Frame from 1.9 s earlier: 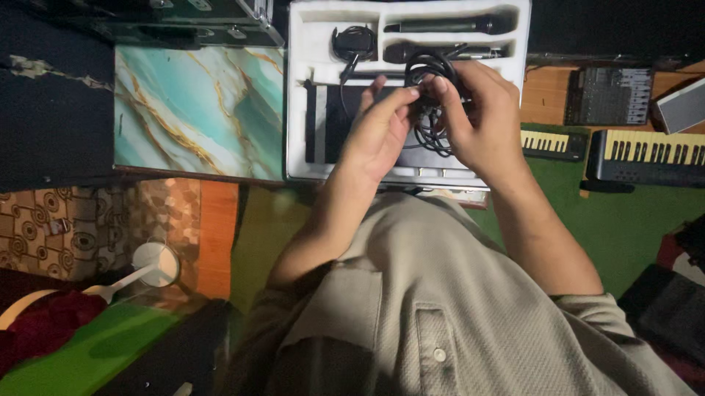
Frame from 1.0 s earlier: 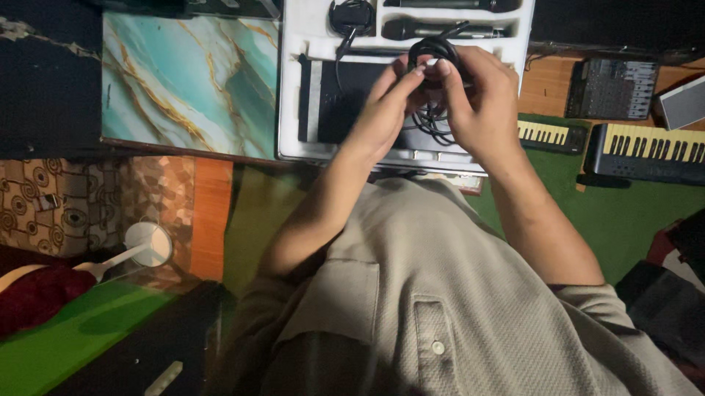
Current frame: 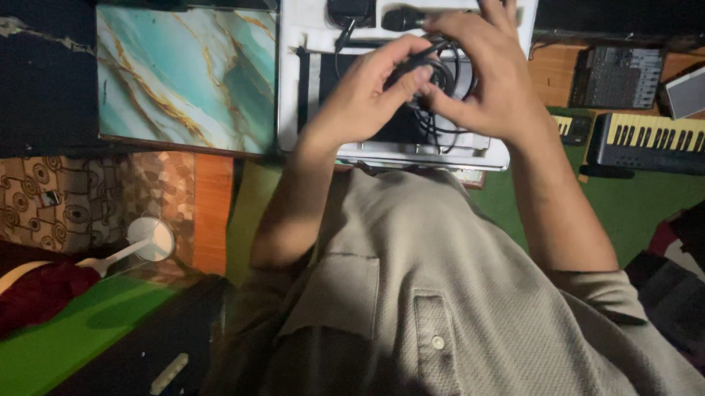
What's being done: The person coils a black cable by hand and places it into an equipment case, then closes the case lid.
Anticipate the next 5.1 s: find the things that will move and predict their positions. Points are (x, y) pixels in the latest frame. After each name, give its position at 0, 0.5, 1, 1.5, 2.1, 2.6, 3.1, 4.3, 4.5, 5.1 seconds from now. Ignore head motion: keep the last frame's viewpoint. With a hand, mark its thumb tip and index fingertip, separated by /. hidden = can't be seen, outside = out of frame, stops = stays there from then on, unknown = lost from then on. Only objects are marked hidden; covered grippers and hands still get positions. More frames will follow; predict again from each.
tightly coiled black cable: (431, 75) (420, 33) (413, 30) (416, 35) (417, 47) (422, 65) (416, 61) (438, 77) (444, 66) (445, 63)
left hand: (425, 73)/(432, 55) (416, 18)/(424, 13) (404, 11)/(409, 13) (398, 22)/(412, 12) (406, 29)/(411, 28) (406, 54)/(405, 47) (397, 49)/(408, 55) (425, 94)/(434, 45) (414, 89)/(420, 58) (424, 93)/(425, 80)
right hand: (428, 90)/(438, 33) (430, 35)/(432, 34) (415, 30)/(422, 52) (423, 33)/(420, 66) (417, 51)/(421, 63) (421, 74)/(434, 60) (421, 59)/(431, 71) (445, 82)/(439, 62) (450, 51)/(449, 38) (451, 38)/(452, 23)

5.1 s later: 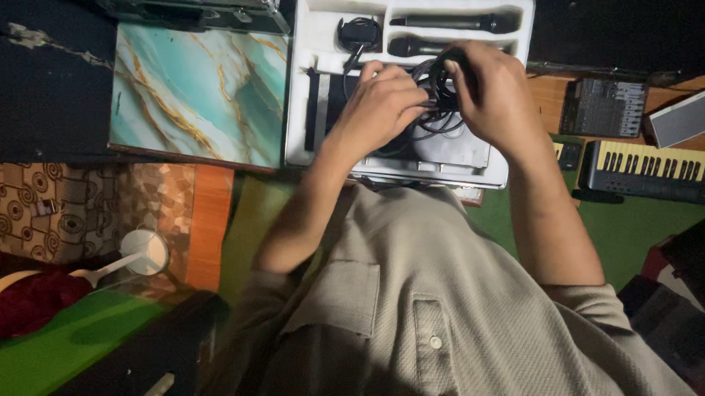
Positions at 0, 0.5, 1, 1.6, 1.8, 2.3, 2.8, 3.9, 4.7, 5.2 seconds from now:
tightly coiled black cable: (444, 86) (451, 78) (443, 85) (426, 99) (421, 110) (405, 117) (410, 112) (403, 109) (430, 89) (438, 72)
left hand: (425, 113)/(426, 101) (414, 90)/(408, 63) (417, 118)/(423, 92) (396, 104)/(404, 103) (400, 100)/(401, 120) (385, 91)/(404, 99) (408, 102)/(414, 96) (411, 89)/(418, 83) (432, 69)/(430, 62) (426, 65)/(425, 55)
right hand: (450, 64)/(450, 51) (451, 58)/(454, 54) (445, 70)/(452, 67) (431, 89)/(427, 82) (437, 88)/(422, 86) (409, 105)/(417, 90) (416, 128)/(412, 113) (409, 108)/(407, 107) (449, 93)/(446, 85) (458, 75)/(458, 50)

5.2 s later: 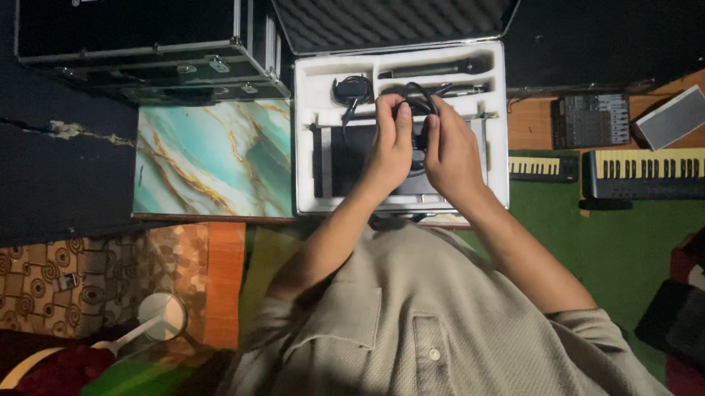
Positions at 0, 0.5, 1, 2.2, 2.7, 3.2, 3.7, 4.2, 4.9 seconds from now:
tightly coiled black cable: (416, 117) (408, 117) (406, 106) (389, 94) (366, 84) (389, 102) (390, 113) (404, 115) (400, 139)
left hand: (406, 111)/(404, 104) (415, 119)/(407, 98) (396, 101)/(401, 88) (372, 102)/(385, 86) (348, 86)/(368, 69) (377, 105)/(363, 87) (379, 113)/(388, 110) (395, 124)/(405, 118) (407, 145)/(417, 147)
right hand: (432, 118)/(429, 97) (423, 110)/(411, 92) (431, 101)/(425, 70) (403, 137)/(434, 69) (398, 135)/(396, 120) (400, 141)/(414, 132) (431, 119)/(428, 96) (410, 126)/(415, 93) (388, 184)/(387, 105)

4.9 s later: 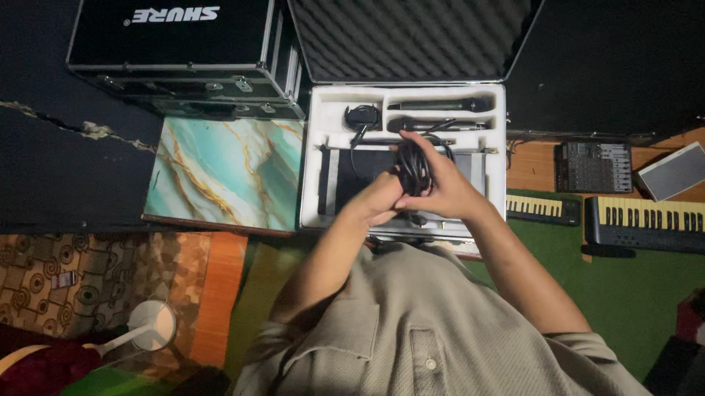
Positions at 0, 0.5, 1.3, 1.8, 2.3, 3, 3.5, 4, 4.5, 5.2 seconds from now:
tightly coiled black cable: (412, 168) (407, 178) (432, 140) (411, 151) (390, 156) (326, 141) (329, 111) (327, 104) (334, 104) (346, 104)
loosely looped black audio cable: (437, 152) (437, 152) (437, 152) (437, 152) (437, 152) (437, 152) (437, 152) (437, 152) (409, 136) (435, 145)
left hand: (418, 175)/(427, 177) (403, 194)/(405, 195) (409, 167)/(405, 154) (382, 152)/(387, 153) (379, 157)/(384, 152) (330, 149)/(337, 141) (333, 122)/(323, 112) (337, 127)/(336, 108) (350, 127)/(352, 107) (363, 125)/(350, 97)
right hand: (399, 209)/(403, 136) (391, 207)/(396, 153) (435, 144)/(416, 161) (418, 160)/(407, 153) (401, 162)/(388, 159) (337, 147)/(344, 120) (333, 113)/(351, 104) (345, 125)/(343, 102) (400, 140)/(405, 123) (415, 176)/(437, 145)

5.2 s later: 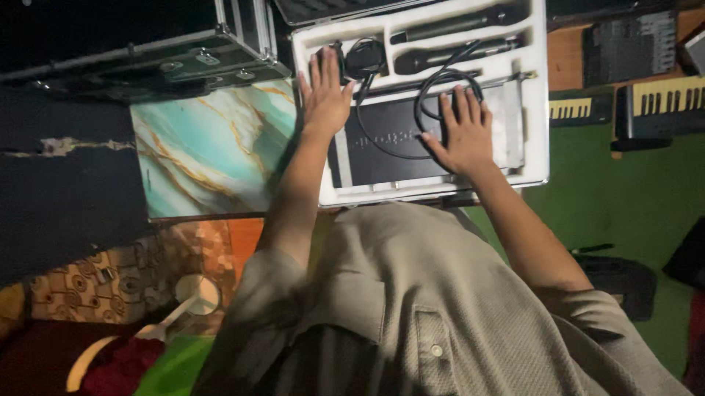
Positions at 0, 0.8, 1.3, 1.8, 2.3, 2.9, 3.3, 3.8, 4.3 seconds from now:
loosely looped black audio cable: (447, 108) (439, 114) (424, 114) (424, 132) (417, 126) (416, 130) stops
left hand: (353, 83)/(332, 50) (342, 97)/(320, 74) (412, 141)/(380, 102) (412, 141)/(392, 100) (394, 144)/(386, 99) (397, 138)/(389, 99) (400, 132)/(390, 100) (390, 136)/(384, 105) (384, 136)/(392, 112)
right hand: (425, 137)/(446, 94) (428, 151)/(428, 115) (432, 147)/(429, 117) (430, 172)/(426, 125) (436, 141)/(439, 103) (439, 136)/(435, 111) (457, 129)/(449, 86) (450, 110)/(428, 88) (442, 100)/(426, 82)

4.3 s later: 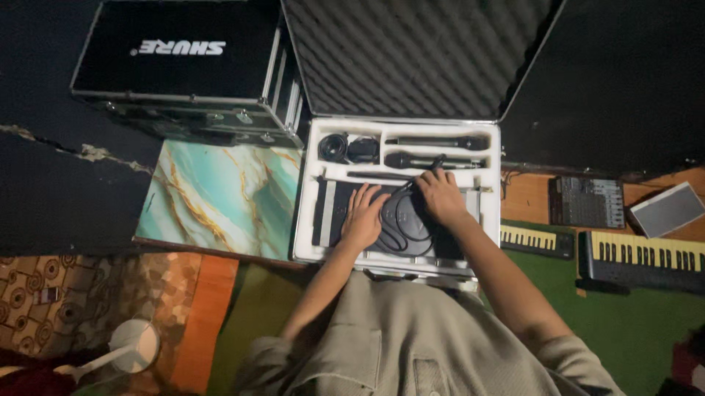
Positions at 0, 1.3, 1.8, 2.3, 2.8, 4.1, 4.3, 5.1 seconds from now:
loosely looped black audio cable: (405, 220) (396, 224) (394, 228) (400, 230) (398, 230) (381, 179) (373, 179) (392, 202)
left hand: (377, 213)/(387, 195) (385, 213)/(387, 201) (372, 209)/(379, 189) (386, 218)/(385, 202) (378, 211)/(375, 204) (302, 172)/(300, 158) (312, 175)/(310, 156) (374, 187)/(390, 173)
right hand: (429, 196)/(418, 179) (420, 220)/(422, 206) (409, 223)/(411, 185) (411, 209)/(423, 198) (422, 197)/(417, 194) (486, 185)/(478, 186) (466, 188)/(466, 187) (411, 193)/(408, 171)

